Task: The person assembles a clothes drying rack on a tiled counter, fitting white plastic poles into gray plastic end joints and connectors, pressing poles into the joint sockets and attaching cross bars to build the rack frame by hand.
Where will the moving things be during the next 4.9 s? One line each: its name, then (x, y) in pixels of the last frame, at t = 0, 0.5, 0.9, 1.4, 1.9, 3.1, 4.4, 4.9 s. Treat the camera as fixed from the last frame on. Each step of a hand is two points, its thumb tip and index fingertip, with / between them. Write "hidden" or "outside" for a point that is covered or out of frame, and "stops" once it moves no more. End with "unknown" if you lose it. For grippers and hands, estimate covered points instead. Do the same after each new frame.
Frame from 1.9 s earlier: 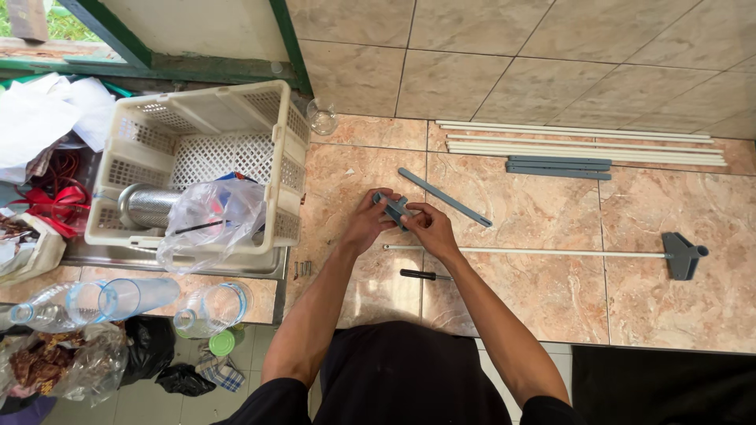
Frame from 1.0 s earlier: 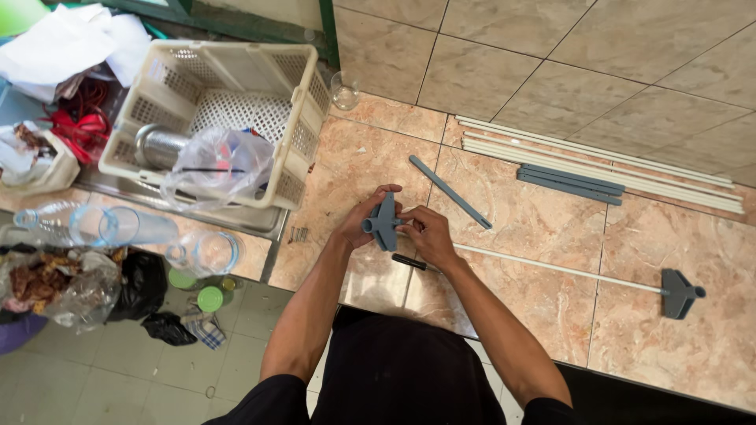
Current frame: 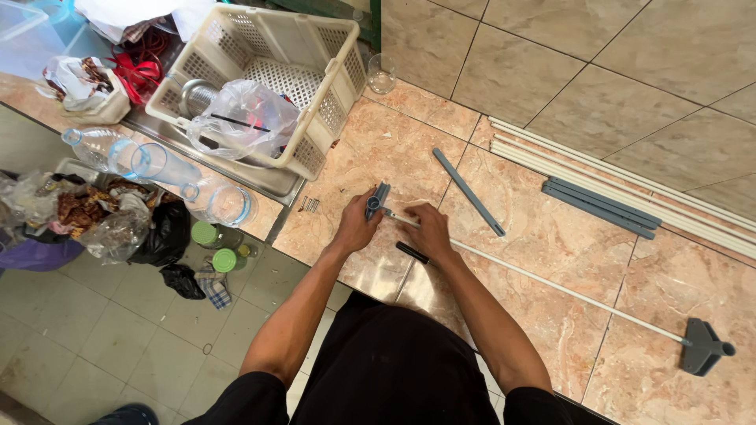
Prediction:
white pole with gray end joint attached: (537, 279) (537, 279) (537, 278) (539, 278) (539, 276) (524, 269) stops
left hand: (381, 211)/(375, 187) (382, 209)/(376, 189) (387, 209)/(380, 190) (393, 209)/(385, 197) (377, 201)/(372, 190) (329, 201)/(331, 198) (338, 212)/(339, 213) (383, 231)/(383, 231)
right hand: (400, 225)/(406, 211) (414, 225)/(414, 218) (415, 224)/(415, 217) (414, 225)/(413, 217) (414, 225)/(415, 214) (340, 221)/(342, 219) (359, 234)/(363, 230) (387, 239)/(387, 230)

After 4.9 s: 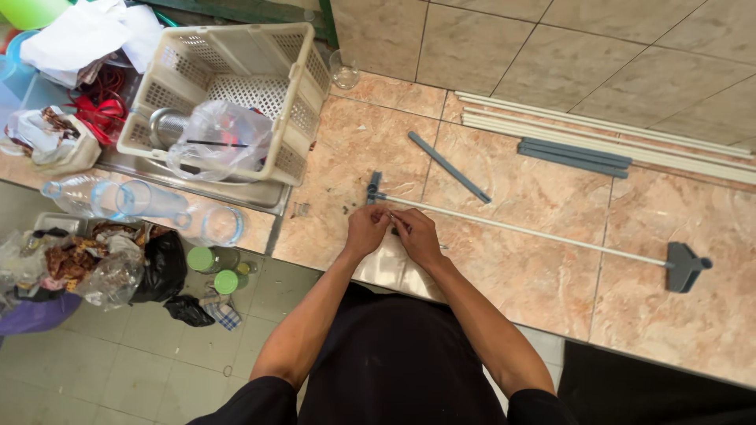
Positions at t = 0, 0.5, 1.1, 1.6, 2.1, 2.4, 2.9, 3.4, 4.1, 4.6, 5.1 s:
black-handled screwdriver: (419, 228) (417, 224) (401, 211) (384, 216) (384, 219) (385, 221) (384, 217) (372, 198) hidden hidden hidden
small metal screw: (391, 214) (431, 195) (430, 196) (413, 195) (409, 197) (408, 198) (402, 194) hidden hidden hidden hidden
left hand: (387, 213)/(387, 214) (402, 232)/(406, 219) (389, 221)/(389, 210) (372, 229)/(370, 218) (373, 236)/(371, 223) (372, 243)/(375, 224) (378, 234)/(378, 213) (375, 212)/(371, 198) (381, 209)/(372, 193) (381, 203)/(369, 193) (379, 198)/(369, 190)
right hand: (393, 220)/(391, 211) (433, 198)/(430, 196) (434, 185)/(428, 187) (421, 191)/(415, 193) (418, 193)/(412, 196) (415, 192)/(410, 197) (408, 187)/(404, 192) (385, 185)/(382, 188) (386, 191)/(383, 195) stops

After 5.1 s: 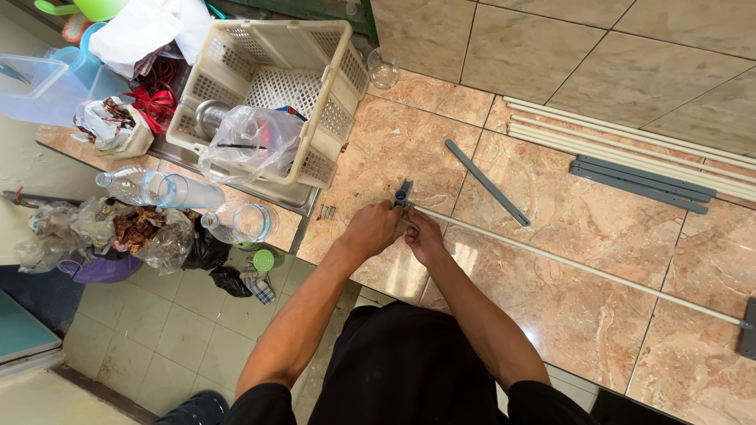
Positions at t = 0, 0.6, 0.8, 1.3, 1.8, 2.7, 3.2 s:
left hand: (403, 226)/(393, 217) (402, 219)/(394, 213) (403, 217)/(395, 212) (404, 216)/(396, 210) (405, 213)/(396, 210) (409, 206)/(404, 201) (405, 204)/(404, 195)

